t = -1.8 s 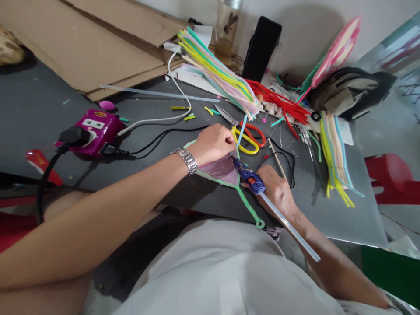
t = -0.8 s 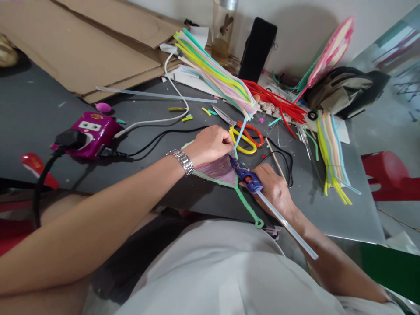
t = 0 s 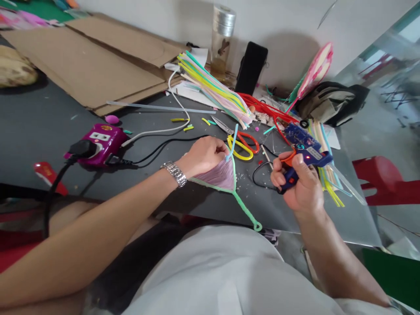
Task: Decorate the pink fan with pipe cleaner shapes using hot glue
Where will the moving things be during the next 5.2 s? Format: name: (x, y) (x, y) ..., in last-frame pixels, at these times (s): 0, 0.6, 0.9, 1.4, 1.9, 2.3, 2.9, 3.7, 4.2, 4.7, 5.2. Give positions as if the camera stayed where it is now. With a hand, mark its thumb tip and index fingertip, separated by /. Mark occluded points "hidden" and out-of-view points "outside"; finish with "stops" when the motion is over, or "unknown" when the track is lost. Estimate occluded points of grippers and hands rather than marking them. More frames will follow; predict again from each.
blue hot glue gun: (304, 149) (260, 118) (262, 128) (257, 137) (267, 138) (263, 131) (262, 165) (263, 168) (262, 168) (261, 170) (261, 172)
short light blue pipe cleaner: (234, 142) (233, 146) (231, 150) (231, 154) (234, 145) (236, 149) (234, 172) (234, 174) stops
right hand: (293, 154)/(281, 159) (237, 129)/(241, 128) (236, 139)/(238, 139) (233, 151)/(237, 148) (243, 147)/(247, 147) (239, 142)/(241, 143) (241, 174)/(237, 178) (242, 175)/(237, 178) (241, 175)/(238, 179) (240, 176)/(234, 180) (240, 177)/(233, 181)

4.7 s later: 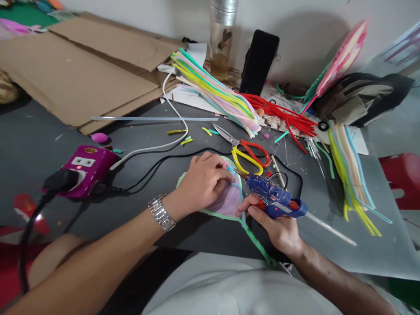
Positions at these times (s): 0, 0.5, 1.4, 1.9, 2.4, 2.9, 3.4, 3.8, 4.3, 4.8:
blue hot glue gun: (275, 199) (275, 200) (278, 198) (280, 195) (285, 184) (281, 190) (274, 197) (306, 188) (388, 202) (384, 205)
short light blue pipe cleaner: (241, 201) (241, 202) (243, 200) (245, 202) (250, 196) (248, 202) (241, 200) (227, 217) stops
left hand: (224, 179)/(232, 182) (224, 181)/(230, 182) (211, 157)/(219, 150) (167, 180)/(159, 183) (219, 182)/(229, 180) (224, 185)/(235, 184) (224, 195)/(237, 189) (233, 205)/(239, 197) stops
right hand: (249, 206)/(242, 211) (249, 207)/(241, 209) (252, 204)/(245, 206) (254, 204)/(249, 207) (258, 195)/(255, 196) (256, 200)/(252, 203) (251, 207)/(247, 211) (278, 199)/(277, 199) (360, 204)/(360, 197) (359, 208)/(355, 201)

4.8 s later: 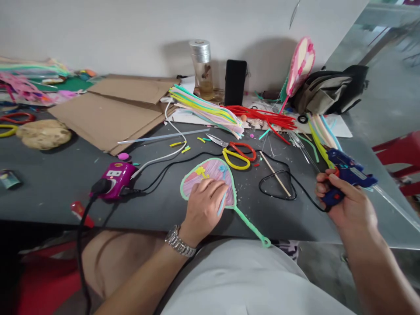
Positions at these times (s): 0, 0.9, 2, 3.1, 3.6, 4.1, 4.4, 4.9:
blue hot glue gun: (350, 171) (365, 173) outside (371, 188) stops
short light blue pipe cleaner: (222, 203) (226, 190) (226, 190) (226, 190) (234, 190) (235, 190) (238, 191) (239, 177)
left hand: (224, 193)/(230, 187) (183, 183)/(182, 185) unknown
right hand: (327, 177)/(328, 174) (341, 177)/(342, 173) (394, 188)/(393, 189) (361, 187)/(365, 182) (231, 183)/(225, 186) (230, 184)/(226, 186) (232, 183)/(225, 185) (232, 175)/(229, 174)

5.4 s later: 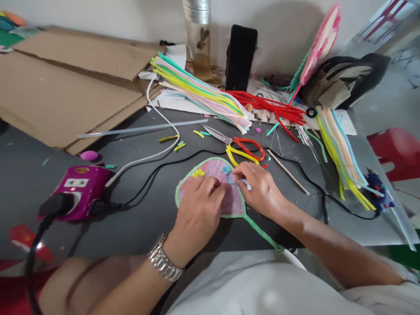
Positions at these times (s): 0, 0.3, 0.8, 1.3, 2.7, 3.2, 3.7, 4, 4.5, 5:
short light blue pipe cleaner: (242, 182) (241, 181) (236, 180) (234, 179) (234, 179) (234, 179) (240, 173) stops
left hand: (221, 194)/(228, 189) (222, 201)/(228, 198) (218, 199)/(228, 191) (220, 198)/(229, 193) (223, 201)/(229, 191) (222, 202)/(229, 191) (223, 202)/(229, 188) (223, 201)/(230, 188) (224, 200)/(229, 191) (224, 199)/(229, 191)
right hand: (242, 178)/(234, 179) (243, 178)/(232, 177) (247, 178)/(232, 181) (241, 173)/(231, 181) (237, 173)/(228, 178) (234, 173)/(227, 178) stops

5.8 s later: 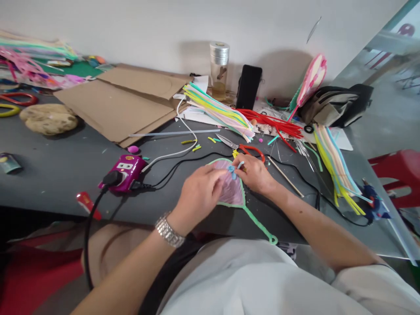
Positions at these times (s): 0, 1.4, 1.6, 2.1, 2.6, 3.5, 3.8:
short light blue pipe cleaner: (238, 166) (233, 163) (231, 166) (227, 165) (228, 168) (222, 166) (223, 166)
scissors with red and yellow handles: (241, 150) (242, 153) (241, 152) (275, 184) (279, 201) (273, 200) (273, 200)
left hand: (222, 180)/(229, 175) (235, 165)/(238, 166) (231, 168)/(237, 168) (225, 167)/(231, 167) (230, 170)/(235, 170) stops
right hand: (238, 169)/(234, 169) (259, 165)/(253, 160) (255, 163)/(251, 154) (276, 199)/(279, 186) (279, 211)/(286, 206) (273, 210)/(280, 205) (274, 210)/(280, 206)

